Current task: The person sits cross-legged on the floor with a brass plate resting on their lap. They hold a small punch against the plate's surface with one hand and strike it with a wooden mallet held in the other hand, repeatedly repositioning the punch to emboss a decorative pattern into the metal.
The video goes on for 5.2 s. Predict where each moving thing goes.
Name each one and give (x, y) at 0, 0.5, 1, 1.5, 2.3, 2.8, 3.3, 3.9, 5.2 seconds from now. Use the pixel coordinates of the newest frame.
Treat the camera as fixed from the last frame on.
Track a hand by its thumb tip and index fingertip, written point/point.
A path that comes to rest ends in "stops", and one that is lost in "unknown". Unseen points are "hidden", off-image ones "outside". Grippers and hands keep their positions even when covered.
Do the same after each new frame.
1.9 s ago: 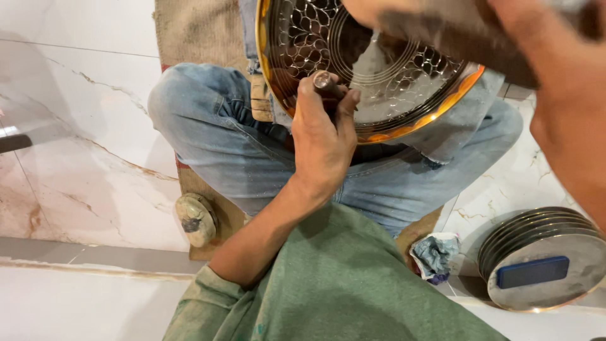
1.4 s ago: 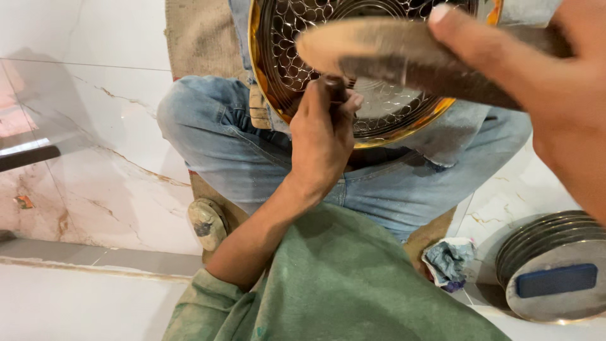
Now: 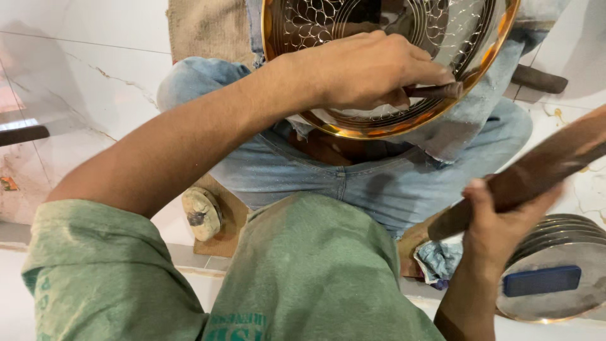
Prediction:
wooden mallet stick: (526, 178) (564, 117) (511, 72) (534, 42) (589, 79) (517, 136) (535, 179) (523, 178) (457, 54)
small metal punch: (431, 91) (418, 68) (347, 74) (328, 83) (403, 56) (423, 81) (433, 61) (436, 88) (331, 70)
engraved gold-rimmed brass plate: (388, 24) (388, 28) (384, 40) (379, 35) (385, 27) (387, 28) (389, 15) (390, 21) (382, 52)
left hand: (403, 106)/(450, 79) (405, 87)/(438, 52) (364, 81)/(350, 58) (353, 81)/(329, 70) (394, 85)/(403, 51) (396, 96)/(423, 67) (419, 72)/(451, 49) (408, 90)/(457, 77) (355, 73)/(335, 64)
right hand: (471, 188)/(551, 178) (521, 164)/(558, 142) (534, 122)/(523, 86) (481, 86)/(498, 1) (548, 123)/(562, 112) (500, 164)/(561, 114) (463, 182)/(558, 162) (466, 166)/(567, 143) (478, 77)/(481, 78)

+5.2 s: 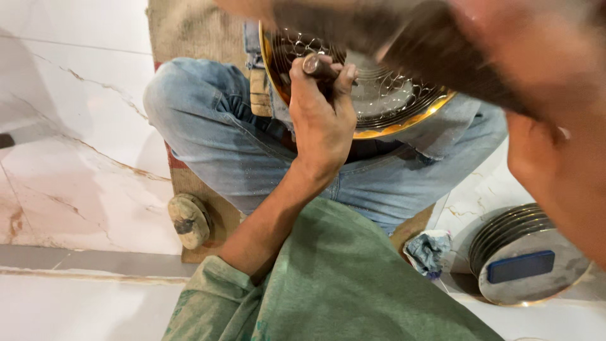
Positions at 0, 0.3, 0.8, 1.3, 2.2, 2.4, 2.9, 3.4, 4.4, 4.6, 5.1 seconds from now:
wooden mallet stick: (454, 52) (465, 60) (516, 64) (521, 109) (552, 139) (574, 107) (533, 85) (504, 117) (506, 159) (504, 153) (548, 155)
small metal punch: (324, 70) (333, 94) (367, 55) (309, 30) (384, 44) (387, 43) (396, 60) (405, 78) (328, 42) (376, 30) (448, 50)
engraved gold-rimmed brass plate: (374, 52) (380, 35) (376, 34) (377, 29) (379, 25) (378, 27) (372, 29) (375, 33) (381, 29) stops
left hand: (347, 73)/(328, 64) (346, 74)/(328, 58) (375, 65)/(372, 35) (346, 33)/(340, 15) (390, 76)/(385, 19) (388, 76)/(392, 21) (393, 85)/(404, 41) (395, 102)/(414, 66) (355, 58)/(341, 19) (386, 63)/(387, 13) (420, 74)/(473, 31)
right hand: (476, 74)/(476, 76) (460, 77)/(450, 7) (513, 104)/(538, 54) (487, 135)/(557, 63) (501, 130)/(523, 129) (517, 127)/(536, 122) (516, 115)/(548, 94) (502, 148)/(533, 115) (446, 171)/(515, 156) (445, 167)/(523, 145) (499, 158)/(581, 122)

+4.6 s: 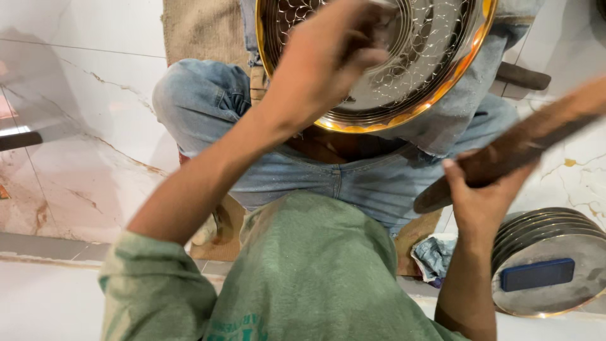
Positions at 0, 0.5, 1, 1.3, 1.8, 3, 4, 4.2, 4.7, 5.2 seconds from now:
wooden mallet stick: (511, 152) (557, 153) (511, 169) (504, 139) (564, 63) (530, 153) (515, 90) (507, 83) (492, 78) (521, 73)
small metal punch: (371, 27) (445, 46) (438, 90) (436, 68) (380, 34) (435, 69) (382, 50) (359, 59) (353, 37) (381, 41)
engraved gold-rimmed brass plate: (376, 24) (377, 25) (376, 27) (376, 27) (374, 30) (375, 25) (372, 28) (370, 26) (368, 16) (365, 16)
left hand: (383, 60)/(381, 10) (419, 70)/(468, 26) (411, 86)/(435, 82) (406, 79)/(456, 58) (386, 56)/(375, 27) (416, 75)/(449, 60) (384, 67)/(397, 30) (373, 69)/(373, 33) (374, 56)/(366, 25) (387, 61)/(390, 31)
right hand: (450, 166)/(531, 144) (506, 157)/(591, 118) (445, 177)/(529, 159) (472, 169)/(544, 134) (542, 104)/(544, 84) (476, 158)/(563, 127) (519, 121)/(546, 32) (505, 106)/(491, 3) (488, 99)/(549, 7) (514, 88)/outside

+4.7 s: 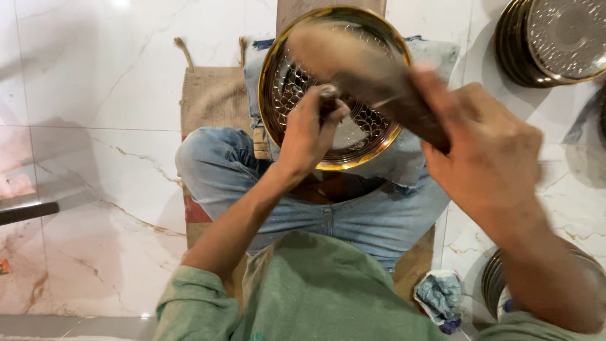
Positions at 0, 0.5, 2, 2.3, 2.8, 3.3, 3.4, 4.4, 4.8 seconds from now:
wooden mallet stick: (417, 114) (448, 114) (451, 120) (425, 127) (461, 97) (453, 165) (437, 168) (421, 105) (422, 127)
small metal punch: (328, 102) (349, 105) (326, 114) (322, 115) (348, 107) (371, 129) (375, 134) (327, 117) (333, 115)
left hand: (345, 114)/(336, 94) (356, 118)/(354, 97) (335, 119)/(329, 102) (341, 112)/(332, 100) (356, 123)/(357, 97) (359, 143)/(386, 121) (359, 145)/(388, 127) (337, 128)/(332, 113) (348, 129)/(343, 108)
right hand: (422, 129)/(429, 70) (448, 126)/(462, 67) (429, 118)/(386, 60) (421, 136)/(406, 82) (442, 126)/(462, 78) (424, 179)/(457, 147) (417, 186)/(456, 157) (430, 125)/(401, 57) (429, 139)/(438, 88)

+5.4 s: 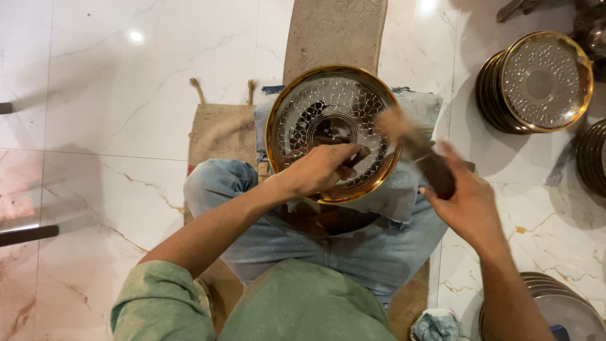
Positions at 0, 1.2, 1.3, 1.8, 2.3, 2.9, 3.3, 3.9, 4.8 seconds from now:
wooden mallet stick: (434, 170) (448, 187) (432, 173) (440, 167) (402, 162) (449, 103) (442, 164) (428, 215) (432, 152)
small metal punch: (355, 158) (354, 165) (344, 163) (306, 175) (302, 133) (327, 151) (352, 159) (347, 152) (308, 170)
left hand: (352, 174)/(365, 149) (350, 180)/(364, 159) (342, 176)/(353, 154) (318, 172)/(306, 165) (321, 142)/(311, 133) (334, 164)/(331, 141) (349, 175)/(362, 152) (347, 169)/(358, 144) (321, 169)/(309, 161)
right hand: (426, 186)/(449, 145) (421, 211)/(442, 170) (422, 192)/(441, 142) (397, 164)/(336, 124) (380, 184)/(421, 132) (405, 143)/(445, 82) (426, 197)/(442, 150) (404, 228)/(441, 200) (396, 154)/(347, 113)

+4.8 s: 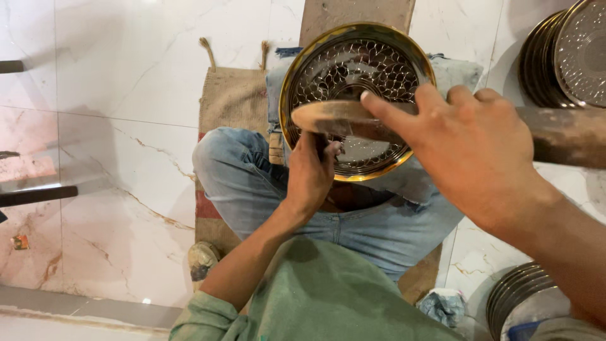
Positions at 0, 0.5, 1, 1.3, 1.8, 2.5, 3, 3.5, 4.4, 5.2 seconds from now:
wooden mallet stick: (464, 131) (454, 124) (436, 212) (496, 179) (454, 142) (462, 148) (502, 175) (460, 149) (453, 117) (464, 213)
small metal punch: (322, 144) (353, 131) (378, 141) (369, 135) (338, 131) (356, 136) (366, 134) (351, 135) (333, 139) (386, 166)
left hand: (336, 143)/(324, 134) (345, 149)/(362, 124) (370, 158)/(388, 138) (359, 151)/(379, 123) (343, 143)/(338, 125) (352, 152)/(367, 122) (364, 153)/(372, 120) (348, 147)/(356, 121) (347, 144)/(334, 125) (372, 178)/(397, 163)
right hand: (421, 131)/(370, 82) (447, 157)/(441, 102) (412, 221)/(457, 195) (441, 192)/(504, 165) (433, 147)/(427, 89) (442, 180)/(456, 126) (451, 178)/(527, 151) (435, 156)/(439, 94) (422, 127)/(393, 63) (420, 213)/(465, 196)

